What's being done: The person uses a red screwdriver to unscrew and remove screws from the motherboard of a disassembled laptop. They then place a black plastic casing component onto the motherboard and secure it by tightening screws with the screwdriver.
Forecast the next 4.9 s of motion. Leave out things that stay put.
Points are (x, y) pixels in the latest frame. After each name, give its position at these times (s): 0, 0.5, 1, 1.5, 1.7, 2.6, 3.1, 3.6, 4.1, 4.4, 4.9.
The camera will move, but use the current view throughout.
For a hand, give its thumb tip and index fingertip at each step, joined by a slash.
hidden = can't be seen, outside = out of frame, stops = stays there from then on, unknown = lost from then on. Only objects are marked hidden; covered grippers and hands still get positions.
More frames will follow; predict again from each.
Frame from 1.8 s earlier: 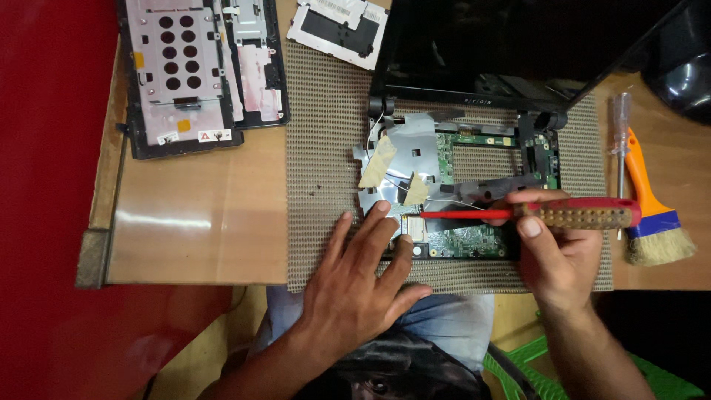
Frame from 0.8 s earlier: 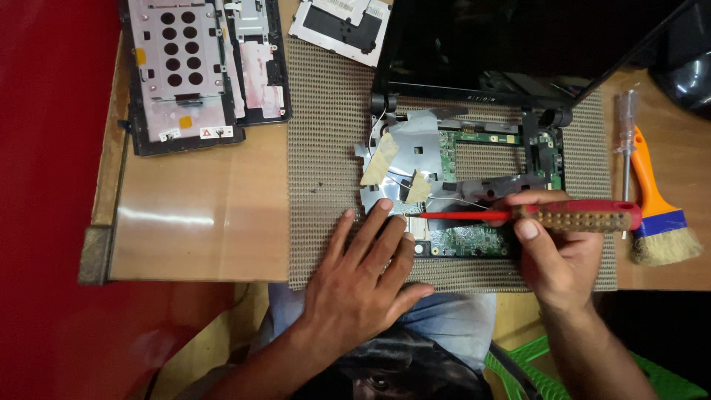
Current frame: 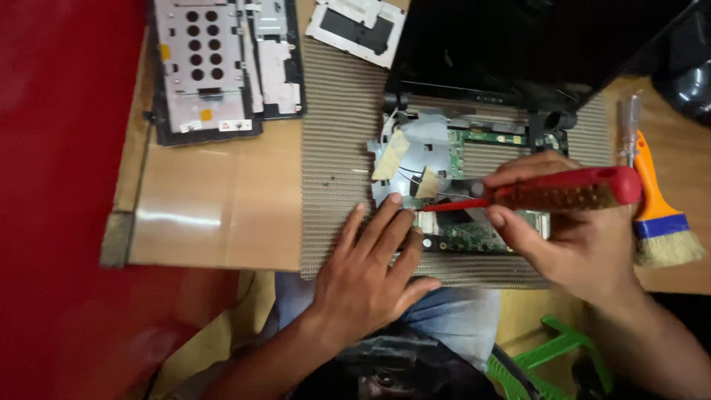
red screwdriver: (524, 197) (539, 203) (532, 207) (511, 205) (503, 195) (521, 184) (504, 180) (481, 186) (486, 176) (489, 178) (505, 175)
left hand: (443, 287)/(418, 243) (445, 289)/(419, 246) (447, 290)/(421, 245) (444, 284)/(421, 243) (439, 278)/(423, 233) (433, 271)/(418, 243) stops
right hand: (490, 218)/(493, 192) (520, 216)/(521, 191) (507, 221)/(507, 197) (489, 239)/(497, 174) (487, 229)/(497, 161) (512, 216)/(511, 173) (488, 221)/(514, 145) (497, 215)/(477, 162) (438, 220)/(497, 158) (449, 218)/(541, 184) (499, 173)/(533, 135)

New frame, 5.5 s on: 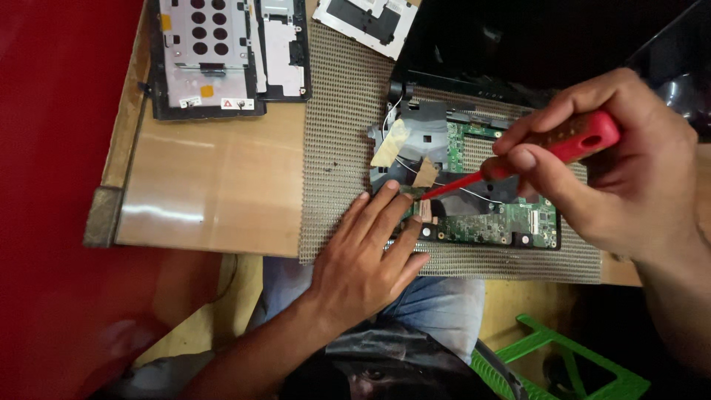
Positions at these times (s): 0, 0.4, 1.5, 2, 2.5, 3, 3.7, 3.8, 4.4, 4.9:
red screwdriver: (517, 160) (525, 159) (522, 160) (520, 160) (522, 160) (530, 157) (506, 258) (507, 261) (499, 259) (501, 260)
left hand: (432, 258)/(419, 229) (431, 259)/(422, 225) (431, 258)/(422, 227) (431, 258)/(420, 228) (432, 257)/(420, 229) (431, 258)/(419, 229) (434, 248)/(431, 211) (427, 233)/(436, 207) (428, 201)/(426, 206) (438, 208)/(430, 200)
right hand: (511, 155)/(545, 131) (519, 152)/(553, 128) (515, 151)/(550, 131) (516, 150)/(549, 129) (517, 150)/(551, 129) (532, 151)/(577, 127) (467, 264)/(468, 236) (464, 265)/(464, 239) (462, 268)/(457, 249) (461, 262)/(458, 246)

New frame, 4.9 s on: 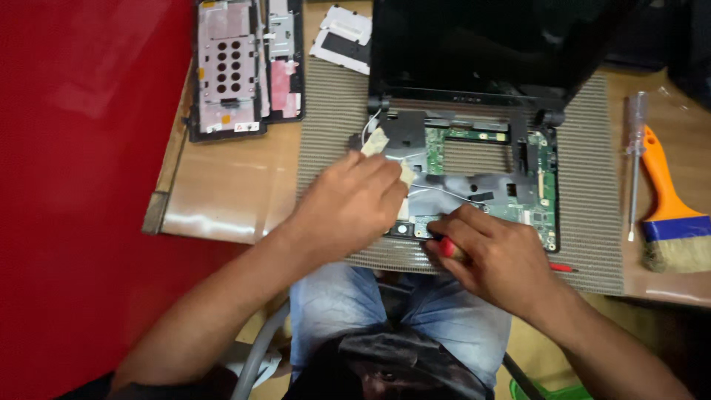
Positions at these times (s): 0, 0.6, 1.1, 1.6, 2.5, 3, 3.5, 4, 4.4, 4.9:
red screwdriver: (478, 253) (474, 252) (473, 252) (472, 251) (559, 242) (614, 270) (517, 284) (496, 279) (572, 272) (465, 247)
left hand: (400, 200)/(395, 194) (319, 161)/(316, 165) (313, 170)/(319, 165) (304, 181)/(310, 190) (312, 186)/(312, 182) (339, 244)/(341, 243) (371, 257)/(368, 246) (369, 264)/(368, 253) (372, 235)/(377, 234) (378, 245)/(388, 247)
right hand: (438, 255)/(434, 239) (431, 255)/(436, 232) (430, 256)/(435, 231) (430, 260)/(435, 233) (521, 241)/(524, 219) outside/(702, 231) (590, 322)/(603, 285) (561, 306)/(570, 274) (585, 263)/(561, 228) (440, 256)/(435, 222)

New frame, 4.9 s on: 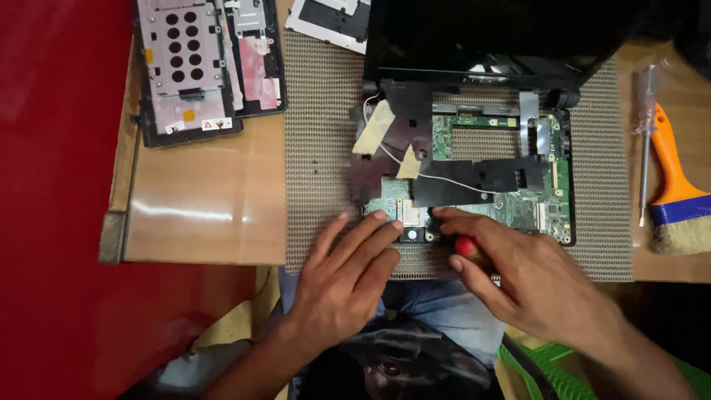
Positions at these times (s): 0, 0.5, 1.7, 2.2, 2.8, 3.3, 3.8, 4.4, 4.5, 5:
red screwdriver: (483, 258) hidden (498, 236) (497, 235) (497, 238) (494, 274) (492, 256) (507, 251) (506, 248) (503, 245)
left hand: (390, 267)/(398, 265) (388, 250)/(394, 255) (372, 252)/(377, 244) (372, 249)/(374, 251) (376, 256)/(374, 254) (377, 262)/(380, 254) (378, 257)/(390, 242) stops
right hand: (456, 269)/(446, 230) (444, 264)/(422, 221) (577, 245)/(588, 222) (578, 243)/(588, 220) (577, 248)/(584, 226) (556, 312)/(572, 280) (549, 280)/(558, 249) (518, 277)/(523, 245) (519, 271)/(521, 242) (518, 267)/(516, 238)

